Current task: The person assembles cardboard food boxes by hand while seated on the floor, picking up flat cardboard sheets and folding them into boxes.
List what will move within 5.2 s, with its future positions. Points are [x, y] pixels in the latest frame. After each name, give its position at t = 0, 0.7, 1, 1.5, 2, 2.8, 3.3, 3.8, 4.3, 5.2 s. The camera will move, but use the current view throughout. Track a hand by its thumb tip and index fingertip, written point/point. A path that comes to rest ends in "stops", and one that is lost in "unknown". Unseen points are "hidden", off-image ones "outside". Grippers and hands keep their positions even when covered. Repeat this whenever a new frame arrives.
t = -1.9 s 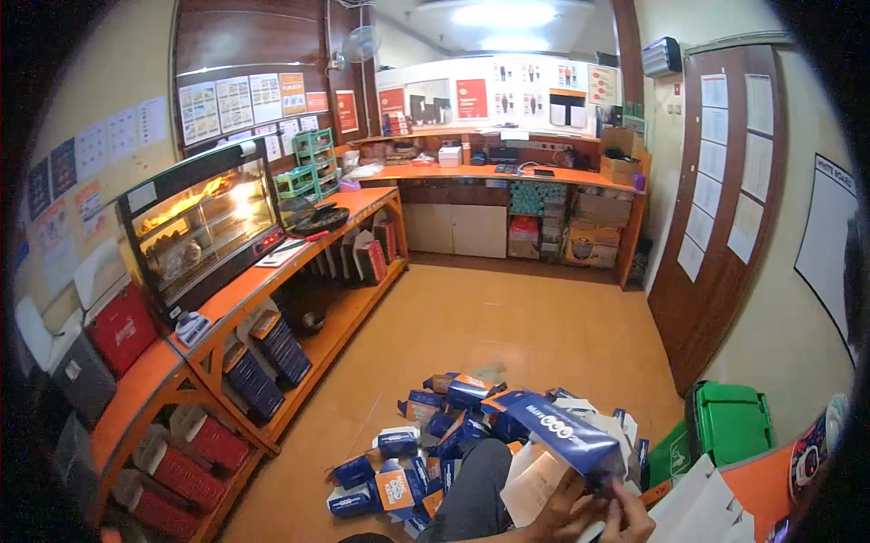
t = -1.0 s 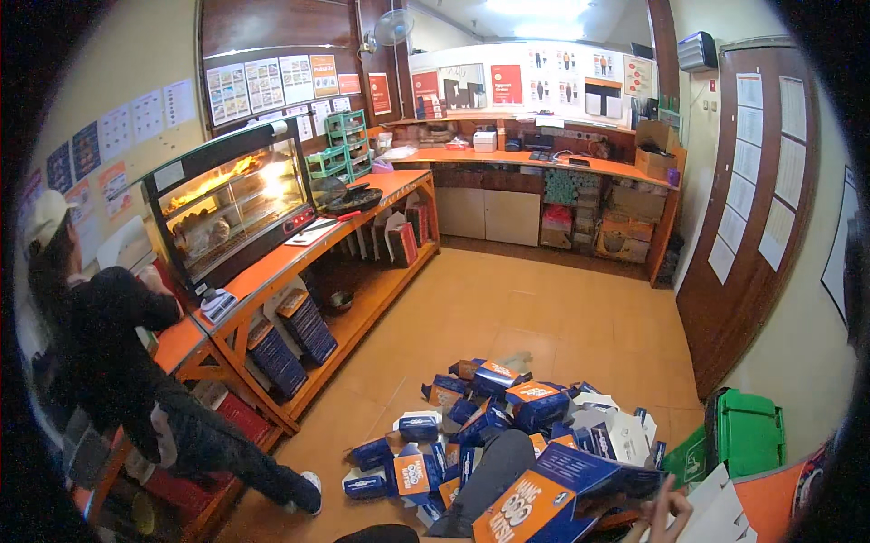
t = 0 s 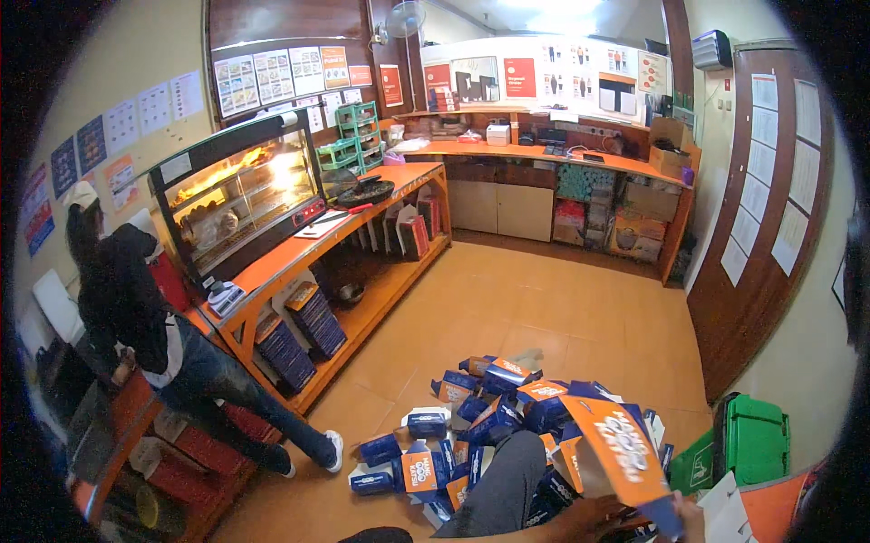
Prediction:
blue and orange cardboard food box: [618, 455] [588, 490] [604, 451] [607, 473] [598, 463] [582, 461] stops
blue and orange cardboard food box: [720, 516] [720, 516] [720, 516] [720, 516] [720, 516] outside [692, 538] [610, 539] [650, 503] [590, 484]
left hand: [624, 538]/[636, 523] outside/[629, 532] [619, 475]/[619, 463] [627, 496]/[635, 478] [582, 484]/[588, 473] [609, 535]/[616, 527] [693, 538]/[707, 519] [643, 497]/[652, 503] [653, 542]/[654, 508] [627, 498]/[635, 491]
right hand: [675, 512]/[678, 501] [638, 528]/[648, 513] outside unknown

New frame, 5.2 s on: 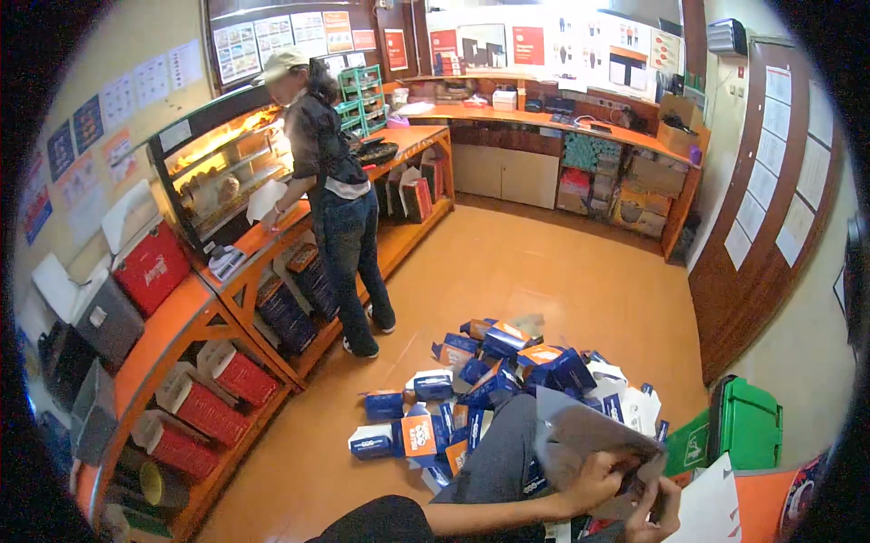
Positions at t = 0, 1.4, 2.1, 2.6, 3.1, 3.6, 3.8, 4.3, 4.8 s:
blue and orange cardboard food box: [595, 448] [616, 449] [580, 461] [603, 447] [649, 462] [602, 467] [615, 446] [578, 431] [578, 431]
left hand: [627, 467]/[634, 460] [628, 514]/[643, 499] [634, 474]/[639, 471] [653, 485]/[640, 494] [638, 528]/[659, 508] outside/[635, 534] [642, 506]/[651, 491] [655, 498]/[670, 486] [641, 528]/[649, 512]
right hand: [649, 488]/[658, 475] [661, 499]/[697, 478] [683, 490]/[688, 478] [662, 493]/[669, 484] [702, 493]/[699, 486] [651, 498]/[657, 481] [676, 487]/[683, 477] [680, 494]/[707, 502] [679, 499]/[698, 513]

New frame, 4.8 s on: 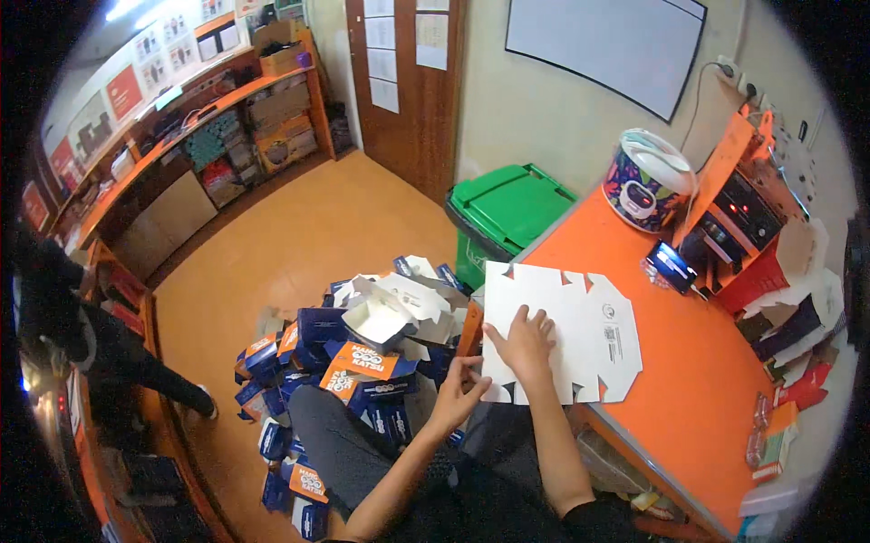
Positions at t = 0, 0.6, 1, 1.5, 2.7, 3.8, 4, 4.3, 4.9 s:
stack of flat cardboard box sheets: [557, 335] [544, 347] [547, 339] [576, 349] [497, 471] [505, 373] [471, 429] [459, 471] [457, 475]
left hand: [490, 379]/[481, 359] [503, 352]/[493, 337] [508, 347]/[497, 333] [524, 337]/[515, 325] [464, 438]/[459, 433] [436, 382]/[427, 356] [438, 391]/[440, 371] [466, 445]/[474, 428] [454, 447]/[462, 422]
right hand: [492, 326]/[528, 312] [545, 286]/[546, 272] [550, 280]/[553, 267] [586, 279]/[592, 263] [519, 356]/[532, 375] [567, 389]/[569, 380] [501, 514]/[504, 490] [510, 394]/[519, 403] [472, 419]/[487, 435]

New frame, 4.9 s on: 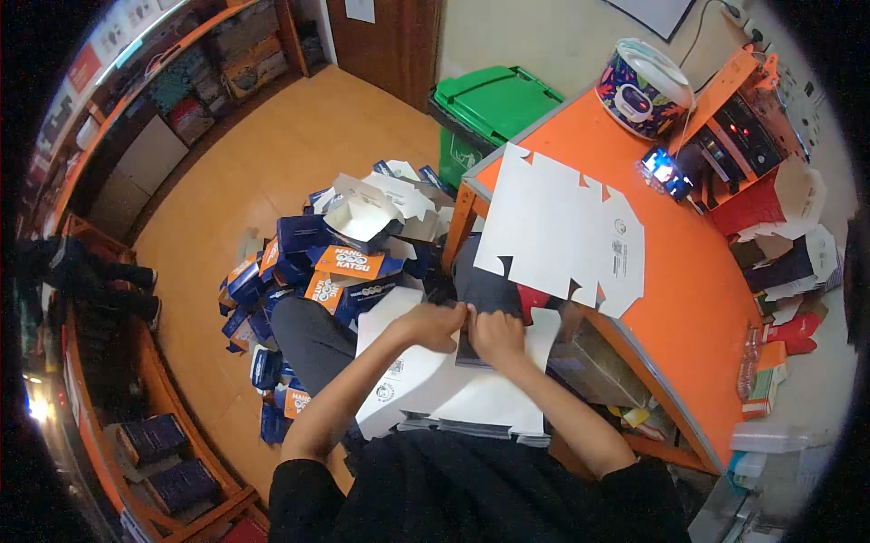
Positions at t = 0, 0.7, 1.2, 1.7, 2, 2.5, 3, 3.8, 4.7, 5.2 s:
stack of flat cardboard box sheets: [455, 377] [459, 386] [417, 382] [395, 329] [453, 332] [436, 363] [445, 370] [453, 356] [467, 342] [452, 353]
left hand: [450, 346]/[457, 318] [476, 399]/[485, 338] [458, 369]/[474, 335] [398, 284]/[392, 276] [449, 297]/[447, 290] [448, 310]/[452, 319] [453, 303]/[452, 295] [423, 293]/[435, 267] [424, 295]/[424, 273] [398, 377]/[408, 337]
right hand: [468, 314]/[484, 333] [493, 298]/[513, 335] [513, 323]/[536, 346] [530, 281]/[521, 276] [539, 239]/[537, 216] [526, 282]/[519, 255] [518, 290]/[528, 272] [478, 283]/[476, 275] [485, 291]/[484, 265] [473, 385]/[482, 320]

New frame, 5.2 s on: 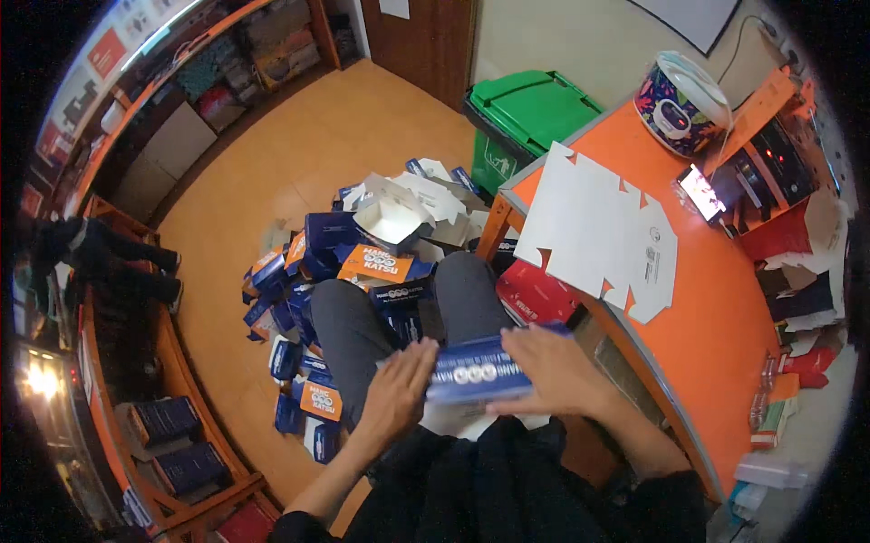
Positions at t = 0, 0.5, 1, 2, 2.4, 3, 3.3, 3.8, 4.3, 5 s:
stack of flat cardboard box sheets: [483, 377] [509, 384] [488, 319] [601, 231] [590, 217] stops
blue and orange cardboard food box: hidden hidden hidden hidden [588, 219] [585, 222] [634, 214] [526, 284] [450, 321] [339, 333]
left hand: [421, 385]/[434, 348] [455, 412]/[476, 386] [438, 339]/[414, 300] [676, 191]/[683, 158] outside outside outside [494, 269]/[506, 229] [441, 276]/[412, 241] [386, 283]/[384, 256]
right hand: [496, 402]/[511, 336] [484, 328]/[507, 333] [524, 243]/[505, 257] [609, 286]/[614, 274] [574, 303]/[564, 319] [532, 219]/[538, 220] [645, 210]/[641, 207] [539, 230]/[540, 178] [467, 272]/[471, 258] [423, 279]/[425, 276]

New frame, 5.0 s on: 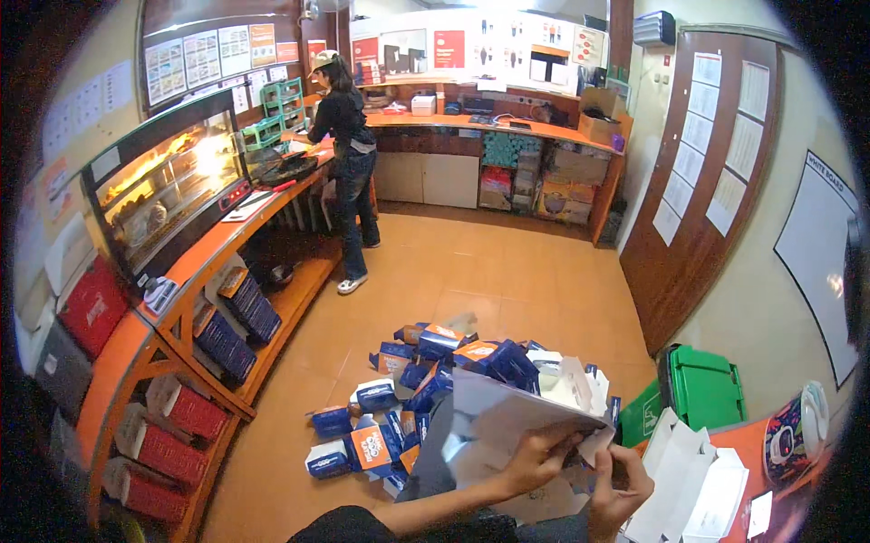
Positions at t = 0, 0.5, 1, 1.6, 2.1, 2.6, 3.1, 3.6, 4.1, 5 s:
blue and orange cardboard food box: [523, 441] [541, 403] [545, 407] [577, 421] [524, 428] [528, 417] [566, 420] [524, 454] [541, 373] [614, 398]
flat white cardboard box sheet: [684, 483] [684, 483] [684, 483] [684, 483] [684, 483] [684, 483] [684, 483] [684, 483] [703, 482] [727, 493]
left hand: [573, 440]/[585, 424] [542, 399]/[542, 387] [562, 423]/[561, 407] [559, 485]/[578, 465] [568, 452]/[575, 442] [574, 437]/[569, 445] [576, 480]/[595, 458] [542, 494]/[551, 481] [559, 417]/[556, 401] [648, 450]/[648, 444]
right hand: [602, 454]/[603, 453] [574, 451]/[585, 431] [572, 454]/[573, 445] [617, 437]/[653, 412] [633, 446]/[624, 429] [590, 458]/[596, 442] [610, 437]/[621, 417] [574, 460]/[586, 448] [630, 456]/[649, 454] [666, 482]/[680, 464]

